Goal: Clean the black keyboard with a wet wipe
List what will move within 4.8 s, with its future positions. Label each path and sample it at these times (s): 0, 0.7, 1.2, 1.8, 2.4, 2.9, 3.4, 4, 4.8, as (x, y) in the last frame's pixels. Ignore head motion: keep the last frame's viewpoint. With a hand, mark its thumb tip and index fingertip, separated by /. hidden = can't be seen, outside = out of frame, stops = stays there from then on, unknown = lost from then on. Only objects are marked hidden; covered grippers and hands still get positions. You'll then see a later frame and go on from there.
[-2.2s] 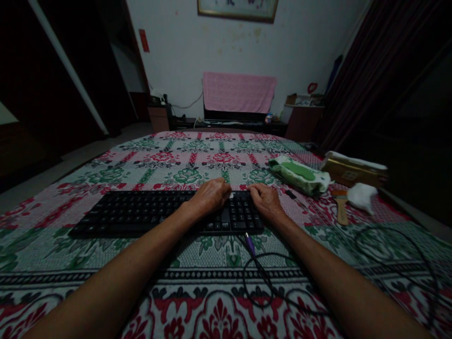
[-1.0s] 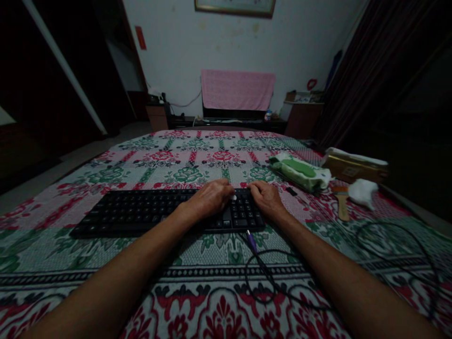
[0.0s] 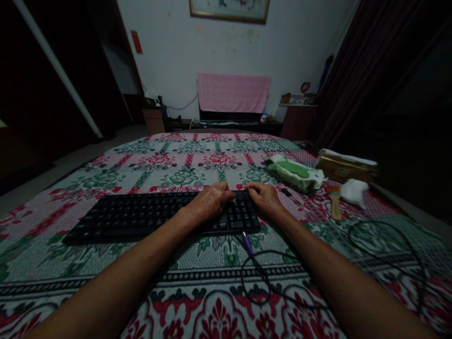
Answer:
left hand: (229, 199)/(231, 201) (224, 195)/(228, 196) (223, 192)/(227, 191) (223, 198)/(230, 195) (230, 195)/(232, 198) (230, 196)/(233, 198) (232, 197)/(242, 196) (229, 194)/(235, 195) (234, 197)/(240, 197)

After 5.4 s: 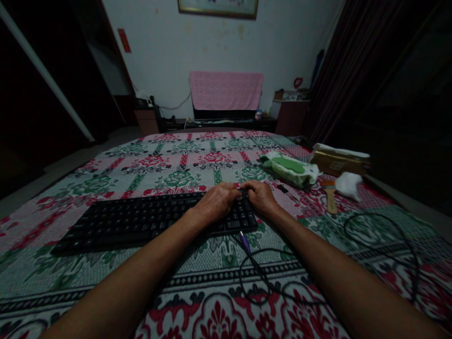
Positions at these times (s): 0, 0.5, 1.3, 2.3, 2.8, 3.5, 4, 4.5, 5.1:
small white wet wipe: (239, 198) (240, 197) hidden (243, 196) (241, 194) (243, 196) (241, 197) (235, 198) (230, 195)
left hand: (233, 198)/(240, 199) (234, 197)/(240, 196) (239, 199)/(245, 197) (236, 197)/(245, 196) (234, 195)/(241, 196) (235, 198)/(243, 199) (233, 199)/(240, 200) (226, 198)/(236, 199) (222, 195)/(230, 197)

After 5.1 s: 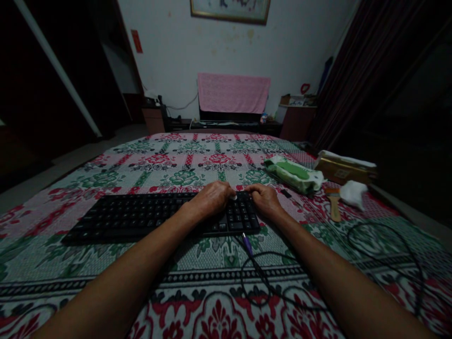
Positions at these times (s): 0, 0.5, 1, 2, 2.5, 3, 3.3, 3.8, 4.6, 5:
small white wet wipe: (234, 197) (231, 197) (229, 197) (227, 196) (234, 191) (236, 184) (241, 187) (252, 193) (247, 193) (247, 195)
left hand: (226, 196)/(234, 198) (224, 196)/(232, 197) (221, 195)/(229, 196) (223, 194)/(228, 191) (229, 190)/(234, 186) (239, 183)/(238, 182) (237, 185)/(240, 184) (225, 196)/(229, 193) unknown
right hand: (255, 194)/(244, 192) (255, 194)/(244, 192) (255, 193)/(244, 192) (254, 194)/(244, 191) (250, 189)/(243, 186) (242, 184)/(238, 181) (247, 182)/(244, 181) (255, 194)/(254, 197) (248, 193)/(246, 196) (248, 195)/(245, 194)

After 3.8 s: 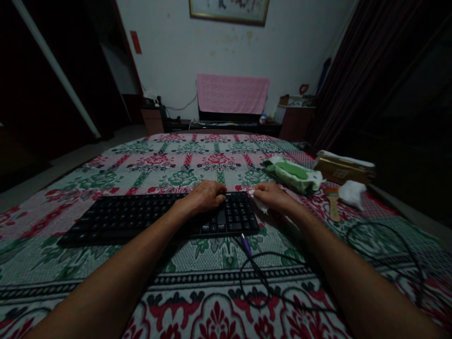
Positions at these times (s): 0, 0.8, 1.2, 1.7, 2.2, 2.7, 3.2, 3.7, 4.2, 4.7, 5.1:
black keyboard: (165, 216) (163, 217) (162, 217) (163, 217) (164, 216) (168, 213) (174, 202) stops
small white wet wipe: (251, 193) (246, 193) (246, 195) (245, 203) (246, 199) (247, 196) (246, 187) stops
right hand: (254, 194)/(253, 198) (247, 193)/(245, 196) (247, 196)/(244, 195) (250, 202)/(246, 203) (248, 199)/(245, 200) (249, 198)/(246, 198) (249, 187)/(245, 185) stops

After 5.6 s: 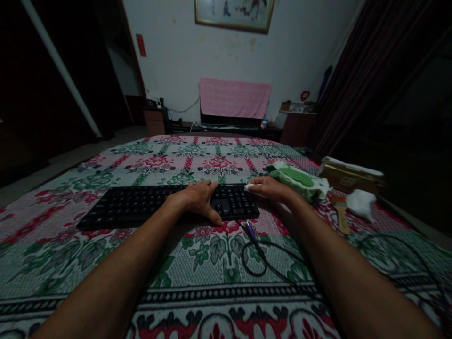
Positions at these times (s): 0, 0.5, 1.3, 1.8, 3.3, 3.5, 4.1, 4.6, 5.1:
left hand: (220, 224)/(221, 185) (221, 221)/(225, 183) (208, 215)/(206, 183) (214, 215)/(214, 180) (223, 210)/(223, 191) stops

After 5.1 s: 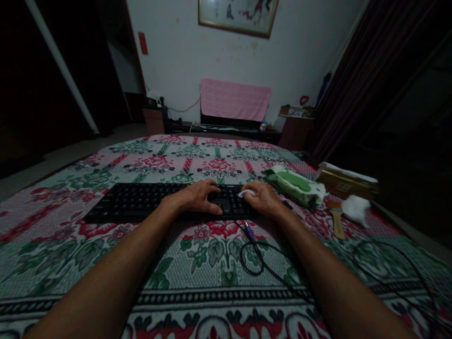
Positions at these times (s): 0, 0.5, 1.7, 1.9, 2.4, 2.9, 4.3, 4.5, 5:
black keyboard: (176, 202) (175, 202) (176, 201) (176, 202) (176, 202) (178, 202) (189, 204) stops
left hand: (221, 213)/(222, 193) (221, 213)/(222, 193) (222, 213)/(222, 194) (221, 213)/(222, 193) (221, 213)/(222, 193) (207, 224)/(214, 186) (223, 222)/(227, 187) stops

